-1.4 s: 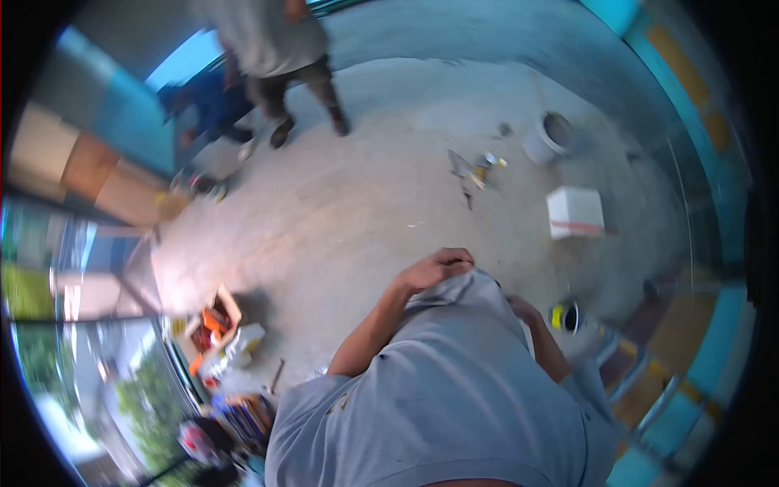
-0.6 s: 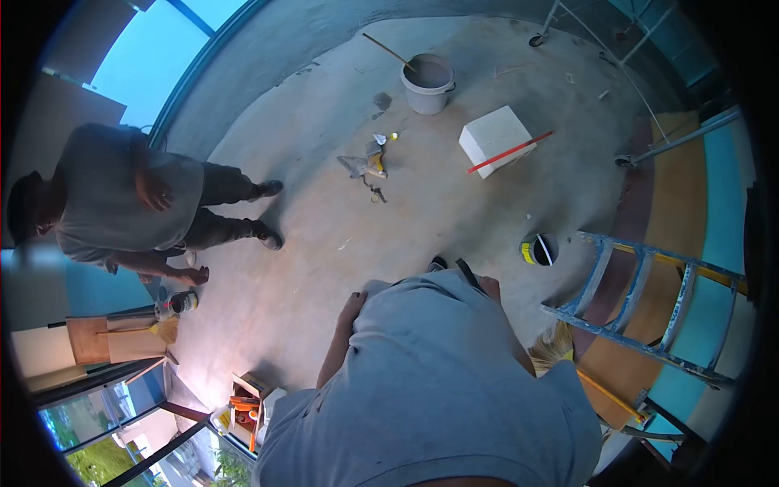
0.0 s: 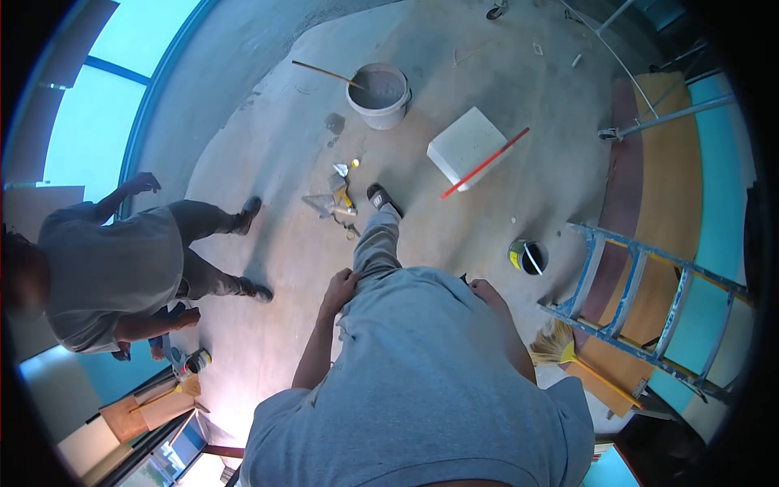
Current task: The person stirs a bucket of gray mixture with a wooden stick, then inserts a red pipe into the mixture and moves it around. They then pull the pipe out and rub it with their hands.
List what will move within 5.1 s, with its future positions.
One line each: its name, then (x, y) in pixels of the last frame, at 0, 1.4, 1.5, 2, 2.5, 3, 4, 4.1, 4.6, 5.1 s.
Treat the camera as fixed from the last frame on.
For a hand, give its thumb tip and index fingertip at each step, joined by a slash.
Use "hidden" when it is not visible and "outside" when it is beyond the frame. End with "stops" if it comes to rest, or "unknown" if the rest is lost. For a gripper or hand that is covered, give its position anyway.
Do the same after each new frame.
red plastic pipe: (484, 163) (502, 163) (507, 158) (483, 78) (401, 45) (399, 41) (400, 57) (398, 63) stops
wooden stick: (331, 74) (331, 74) (331, 74) (331, 74) (338, 74) (338, 70) (348, 76) (347, 76) (356, 65) (343, 66)
left hand: (357, 273)/(355, 279) (362, 116)/(361, 122) (360, 108)/(361, 113) (321, 81)/(315, 85) (336, 70)/(329, 68) (334, 65)/(323, 66) (351, 73)/(354, 76) (346, 71)/(348, 74) (343, 54)/(344, 57) (344, 59)/(348, 65)
right hand: (462, 289)/(466, 292) (481, 167)/(488, 171) (486, 163)/(490, 167) (483, 88)/(486, 89) (403, 50)/(404, 50) (415, 39)/(410, 34) (405, 43)/(401, 43) (407, 41)/(402, 40) (394, 51)/(394, 47) (399, 53)/(399, 53)

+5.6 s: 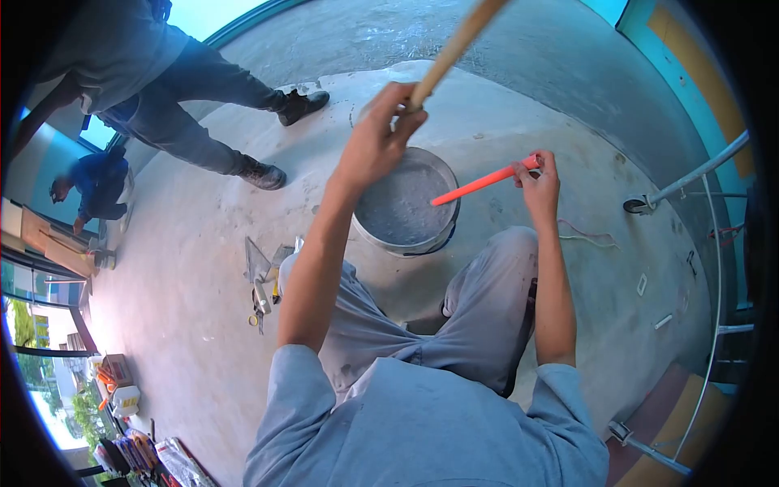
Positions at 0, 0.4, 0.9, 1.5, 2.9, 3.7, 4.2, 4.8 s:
red plastic pipe: (483, 181) (463, 175) (507, 149) (507, 149) (477, 199) (430, 174) (409, 178) (417, 172)
wooden stick: (415, 101) (448, 92) (523, 134) (518, 166) (509, 85) stops
left hand: (423, 114)/(422, 95) (461, 106)/(460, 82) (507, 144)/(515, 118) (315, 150)/(302, 141) (354, 145)/(345, 133) (445, 174)/(441, 179) (419, 176)/(418, 186) (427, 169)/(429, 172)
right hand: (516, 163)/(528, 158) (497, 159)/(508, 143) (564, 119)/(558, 99) (615, 148)/(619, 139) (513, 196)/(522, 177) (410, 126)/(422, 149) (380, 135)/(394, 151) (388, 140)/(407, 152)

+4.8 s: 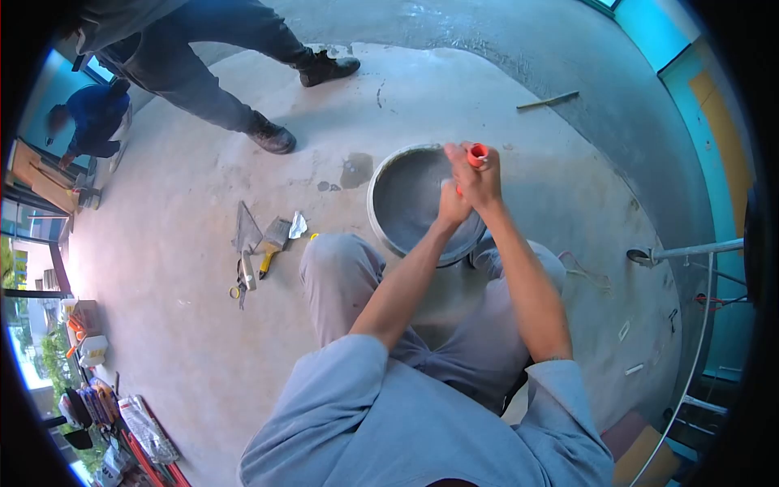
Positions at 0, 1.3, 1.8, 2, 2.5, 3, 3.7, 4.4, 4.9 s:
red plastic pipe: (461, 187) (447, 176) (447, 179) (453, 188) (456, 192) (470, 181) (389, 180) (507, 199) hidden
left hand: (472, 185)/(471, 188) (453, 176)/(448, 185) (455, 173)/(453, 179) (462, 192)/(459, 198) (465, 193)/(461, 197) (469, 188)/(464, 190) (411, 177)/(405, 178) (523, 196)/(513, 193) (453, 165)/(448, 158)
right hand: (449, 149)/(467, 170) (501, 125)/(496, 151) (494, 140)/(493, 163) (484, 127)/(490, 150) (481, 130)/(489, 153) (491, 116)/(494, 144) (387, 122)/(396, 144) (552, 156)/(548, 180) (463, 109)/(460, 133)

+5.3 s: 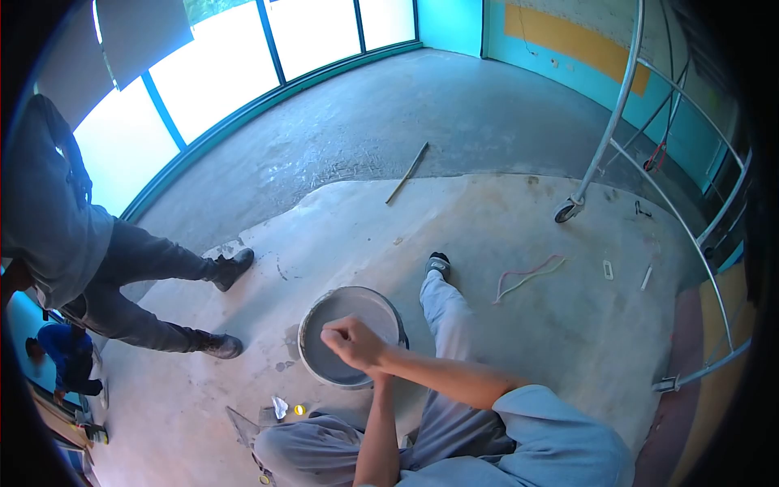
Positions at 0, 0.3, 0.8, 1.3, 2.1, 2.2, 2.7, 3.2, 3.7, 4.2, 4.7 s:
left hand: (370, 336)/(362, 328) (386, 307)/(384, 304) (373, 320)/(370, 319) (358, 315)/(364, 315) (364, 318)/(364, 317) (355, 305)/(355, 302) (375, 315)/(373, 317) (374, 324)/(370, 322) (364, 325)/(363, 323) (375, 313)/(370, 312) outside
right hand: (324, 332)/(342, 342) (375, 297)/(384, 313) (354, 319)/(364, 331) (349, 313)/(361, 323) (336, 278)/(348, 294) (316, 302)/(330, 314) (348, 288)/(358, 304) (356, 281)/(365, 295) (354, 285)/(364, 298) (352, 294)/(362, 310) (363, 285)/(372, 304)

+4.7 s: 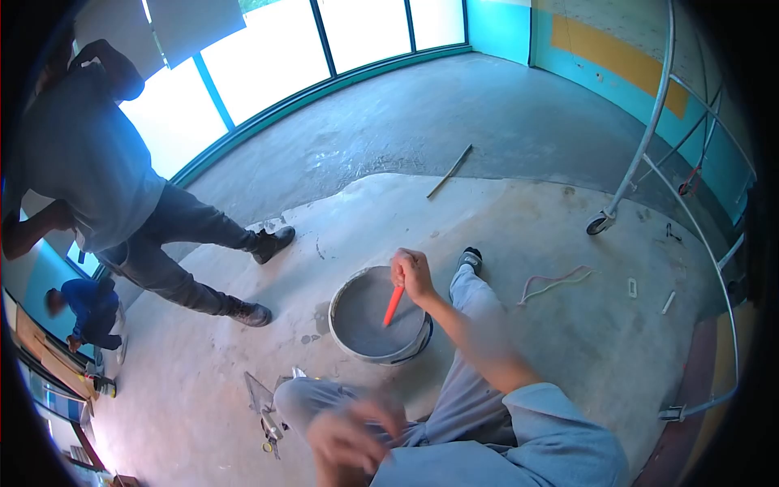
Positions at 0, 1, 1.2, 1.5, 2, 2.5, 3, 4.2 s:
red plastic pipe: (396, 298) (400, 303) (398, 303) (388, 295) (380, 302) (394, 299) (404, 291) (408, 292)
left hand: (379, 467)/(386, 454) (405, 388)/(416, 381) (533, 383)/(521, 396) (461, 345)/(440, 369) (441, 387)/(440, 384) (345, 290)/(352, 287) (381, 284)/(382, 277) (346, 283)/(346, 266)
right hand: (399, 254)/(405, 272) (384, 257)/(391, 273) (380, 258)/(387, 275) (385, 254)/(389, 274) (386, 258)/(392, 278) (383, 254)/(388, 274) (414, 252)/(417, 268) (425, 256)/(427, 273)

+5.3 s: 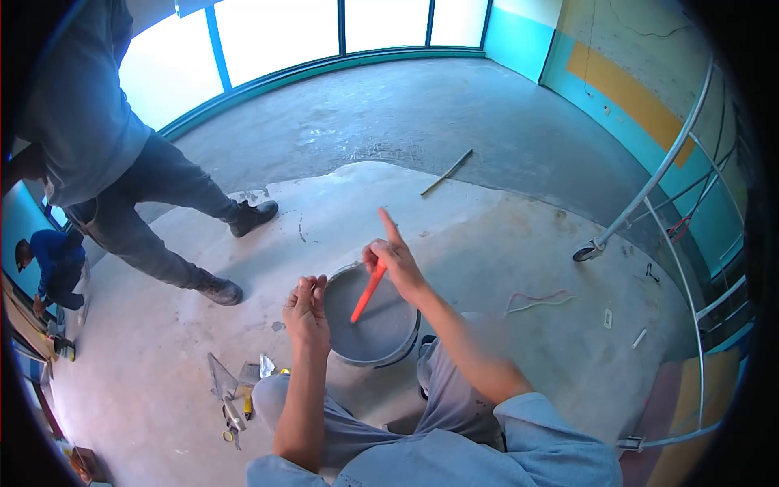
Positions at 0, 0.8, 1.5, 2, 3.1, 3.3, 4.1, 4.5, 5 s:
red plastic pipe: (370, 286) (377, 306) (395, 308) (395, 309) (398, 310) (397, 309) (392, 310) (398, 318) (355, 290)
left hand: (300, 282)/(307, 283) (347, 302)/(338, 277) (350, 300)/(347, 280) (357, 298)/(356, 281) (359, 310)/(354, 282) (364, 299)/(361, 284) (375, 301)/(368, 287) (390, 307)/(378, 285) (361, 300)/(359, 292)
right hand: (379, 242)/(377, 217) (361, 274)/(348, 282) (376, 271)/(366, 284) (375, 271)/(366, 284) (377, 270)/(368, 284) (377, 269)/(368, 283) (376, 271)/(364, 277) (375, 277)/(366, 282) (347, 289)/(361, 301)

